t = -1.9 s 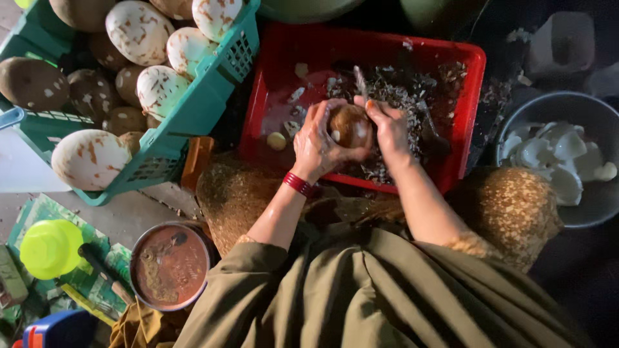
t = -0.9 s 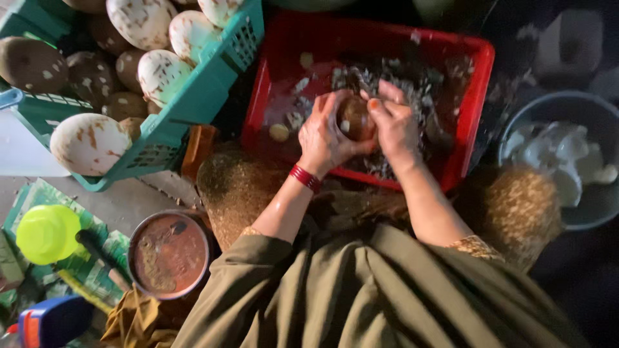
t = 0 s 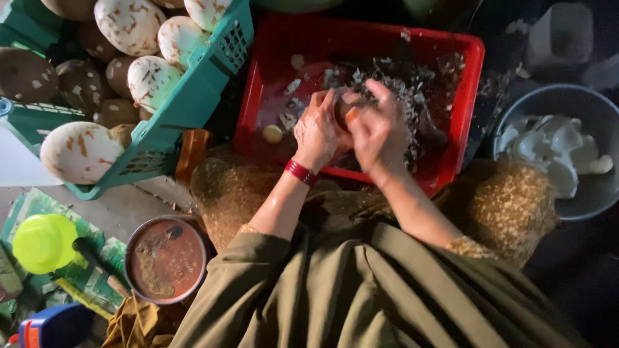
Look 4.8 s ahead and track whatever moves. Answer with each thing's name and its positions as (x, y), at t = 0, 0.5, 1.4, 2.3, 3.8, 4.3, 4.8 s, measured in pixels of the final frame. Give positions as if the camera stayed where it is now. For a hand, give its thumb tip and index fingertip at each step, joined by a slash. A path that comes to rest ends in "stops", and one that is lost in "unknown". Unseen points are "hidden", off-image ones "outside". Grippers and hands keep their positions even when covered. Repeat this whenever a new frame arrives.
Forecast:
metal peeler with dark handle: (354, 100) (375, 109) (358, 78) (360, 86) (368, 85) (333, 111) (361, 83)
left hand: (361, 125)/(352, 91) (361, 145)/(354, 95) (357, 144)/(342, 94) (362, 142)/(348, 90) (364, 146)/(346, 88) (364, 134)/(346, 84) (364, 148)/(353, 90)
right hand: (358, 112)/(358, 108) (367, 103)/(360, 99) (361, 103)/(355, 99) (367, 100)/(362, 108) (374, 104)/(368, 108) (355, 115)/(355, 105) (365, 98)/(362, 98)

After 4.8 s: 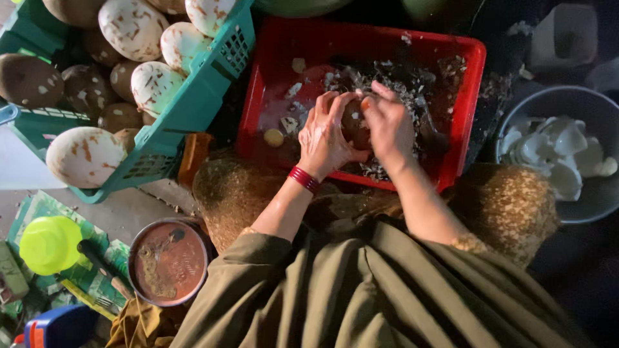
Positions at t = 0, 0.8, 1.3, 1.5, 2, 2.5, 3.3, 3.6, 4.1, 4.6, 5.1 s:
metal peeler with dark handle: (362, 89) (331, 111) (351, 97) (358, 79) (364, 86) (368, 88) (355, 102) (349, 107) (364, 91) (366, 90) (366, 76)
left hand: (364, 154)/(353, 96) (369, 139)/(352, 90) (361, 139)/(348, 87) (364, 145)/(345, 93) (362, 153)/(350, 100) (368, 153)/(354, 98) (363, 152)/(366, 100) (372, 142)/(347, 88) (366, 148)/(351, 98) (362, 156)/(361, 100) (367, 147)/(349, 94)

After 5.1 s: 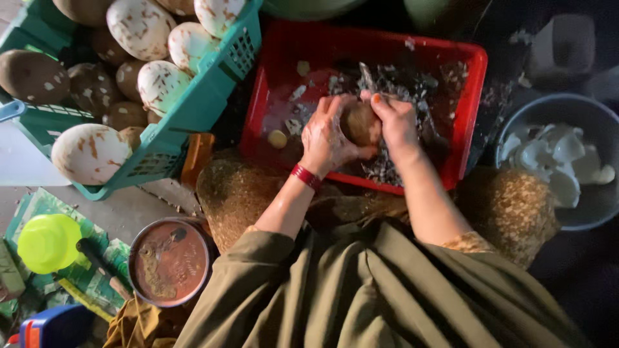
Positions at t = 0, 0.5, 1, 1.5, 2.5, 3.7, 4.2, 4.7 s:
metal peeler with dark handle: (368, 82) (368, 87) (369, 84) (371, 80) (371, 94) (369, 91) (375, 100) (356, 106)
left hand: (369, 152)/(351, 99) (369, 156)/(356, 101) (369, 156)/(362, 100) (368, 150)/(353, 101) (371, 147)/(359, 99) (368, 146)/(355, 97) (364, 153)/(354, 99) (361, 130)/(354, 91)

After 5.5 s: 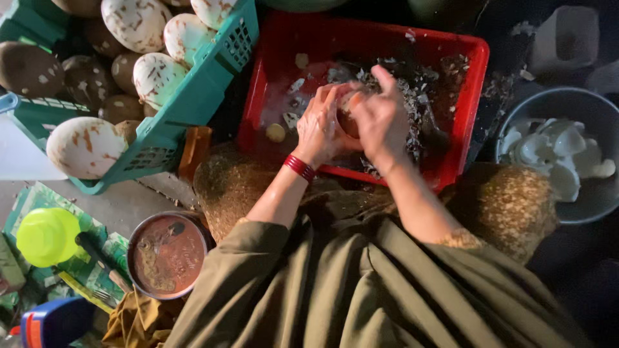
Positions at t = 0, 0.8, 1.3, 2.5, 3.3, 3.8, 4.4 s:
metal peeler with dark handle: (360, 89) (366, 75) (324, 108) (379, 92) (335, 107) (366, 86) (367, 101)
left hand: (366, 132)/(355, 87) (349, 130)/(341, 85) (356, 132)/(344, 88) (362, 150)/(350, 95) (358, 123)/(352, 79) (363, 138)/(346, 94) (362, 140)/(350, 93)
right hand: (357, 102)/(364, 95) (361, 95)/(362, 105) (350, 111)/(353, 97) (376, 105)/(367, 99) (366, 114)/(370, 114) (368, 100)/(364, 93) (370, 112)/(372, 102)

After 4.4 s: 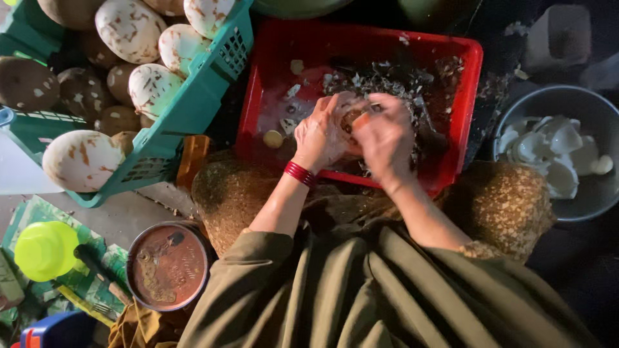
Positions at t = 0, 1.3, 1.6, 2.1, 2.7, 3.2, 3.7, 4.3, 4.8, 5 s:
metal peeler with dark handle: (362, 104) (365, 93) (383, 97) (377, 90) (375, 90) (351, 108) (369, 76) (357, 96) (359, 79) (367, 74)
left hand: (358, 143)/(345, 96) (365, 156)/(354, 103) (358, 151)/(313, 93) (357, 161)/(320, 98) (369, 152)/(342, 87) (357, 120)/(346, 85) (370, 142)/(353, 91) (372, 143)/(359, 88) (372, 135)/(356, 84) (369, 148)/(359, 90)
right hand: (365, 115)/(367, 105) (371, 109)/(365, 107) (387, 111)/(380, 111) (385, 106)/(375, 104) (382, 109)/(373, 106) (375, 111)/(373, 107) (373, 104)/(365, 102) (373, 101)/(369, 90) (367, 97)/(364, 86) (371, 92)/(364, 91)

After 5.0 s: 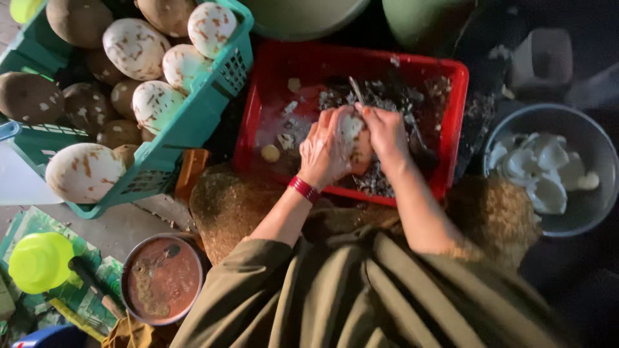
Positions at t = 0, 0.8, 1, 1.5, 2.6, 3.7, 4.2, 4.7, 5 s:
metal peeler with dark handle: (358, 95) (360, 94) (356, 103) (349, 104) (364, 93) (370, 104) (331, 121) (351, 97) (367, 106)
left hand: (360, 164)/(349, 109) (366, 155)/(349, 108) (365, 158)/(347, 110) (364, 155)/(343, 109) (341, 134)/(341, 103) (363, 162)/(346, 108) (358, 149)/(342, 106) (360, 159)/(348, 108) (361, 160)/(346, 109)
right hand: (362, 111)/(356, 110) (366, 116)/(359, 112) (360, 117)/(357, 109) (358, 118)/(357, 108) (364, 111)/(357, 110) (368, 120)/(366, 118) (357, 122)/(359, 118) stops

